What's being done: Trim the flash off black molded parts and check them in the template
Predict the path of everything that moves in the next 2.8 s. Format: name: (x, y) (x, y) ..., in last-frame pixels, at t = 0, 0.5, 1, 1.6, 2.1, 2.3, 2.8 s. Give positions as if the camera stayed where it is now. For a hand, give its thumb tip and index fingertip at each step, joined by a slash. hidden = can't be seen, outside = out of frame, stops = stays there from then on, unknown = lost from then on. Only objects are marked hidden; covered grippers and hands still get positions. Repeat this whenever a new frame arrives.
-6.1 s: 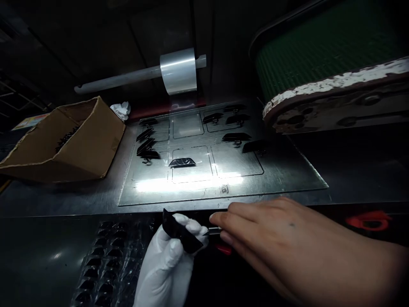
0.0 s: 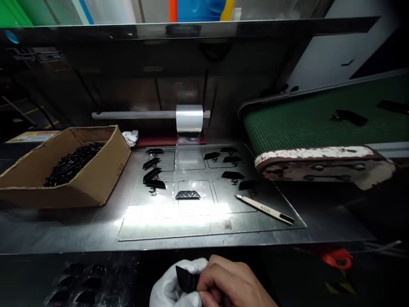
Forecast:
cream utility knife: (265, 209) hidden hidden (267, 212) (205, 208) (186, 207) (250, 208)
black molded part: (188, 195) (188, 195) (188, 195) (198, 215) (192, 221) stops
black molded part: (187, 279) (185, 181) (186, 180) (190, 201) (190, 205) stops
right hand: (202, 301)/(205, 306) (197, 181)/(198, 184) (224, 183)/(223, 186) (270, 214)/(263, 213) (215, 211)/(205, 209) (196, 209)/(188, 208) (263, 211)/(251, 206)

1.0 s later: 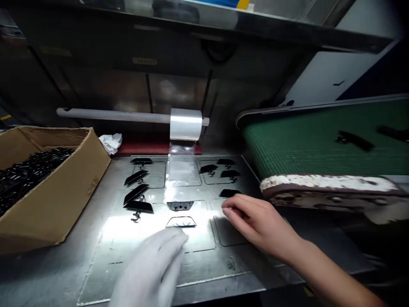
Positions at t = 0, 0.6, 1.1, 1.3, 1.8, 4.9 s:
cream utility knife: hidden (279, 256) (207, 254) (180, 251) (257, 245) (242, 244)
black molded part: (181, 222) (193, 252) (186, 262) (186, 262) (186, 262) hidden
black molded part: (180, 206) (184, 233) stops
clear plastic film strip: (182, 171) (185, 181) stops
left hand: (185, 251)/(192, 239) (186, 262)/(196, 258) (158, 271)/(169, 257) (162, 254)/(168, 249) (171, 259)/(176, 259) outside
right hand: (226, 211)/(224, 214) (284, 256)/(273, 252) (218, 256)/(204, 249) (193, 249)/(182, 244) (271, 248)/(256, 239) (249, 254)/(243, 242)

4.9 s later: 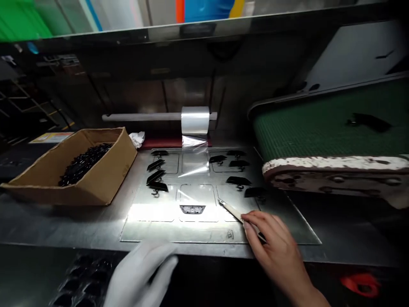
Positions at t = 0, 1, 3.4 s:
cream utility knife: (242, 220) (240, 220) (248, 233)
clear plastic film strip: (195, 162) (202, 166) (192, 174)
left hand: (168, 266)/(174, 255) (198, 211)/(194, 218) (201, 280)/(230, 273)
right hand: (246, 226)/(241, 217) (261, 229)/(254, 222) outside

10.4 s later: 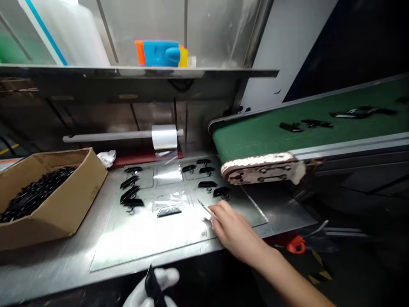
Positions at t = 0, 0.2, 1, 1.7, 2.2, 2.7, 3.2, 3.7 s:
cream utility knife: (210, 212) (197, 273) outside outside (204, 286) (201, 288) (205, 301) outside
black molded part: hidden (166, 305) outside outside outside outside outside outside
right hand: (215, 219)/(207, 214) (206, 268)/(191, 259) outside outside (217, 276)/(201, 270) (214, 280)/(201, 267) (218, 286)/(209, 291) (212, 306)/outside

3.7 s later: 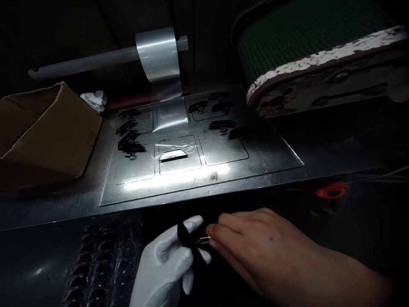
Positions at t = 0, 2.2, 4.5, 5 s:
cream utility knife: (206, 240) (244, 143) stops
black molded part: (190, 244) hidden (171, 232) (172, 144)
right hand: (219, 244)/(217, 252) (328, 191)/(317, 188) (187, 252)/(180, 250) (176, 138)/(180, 142)

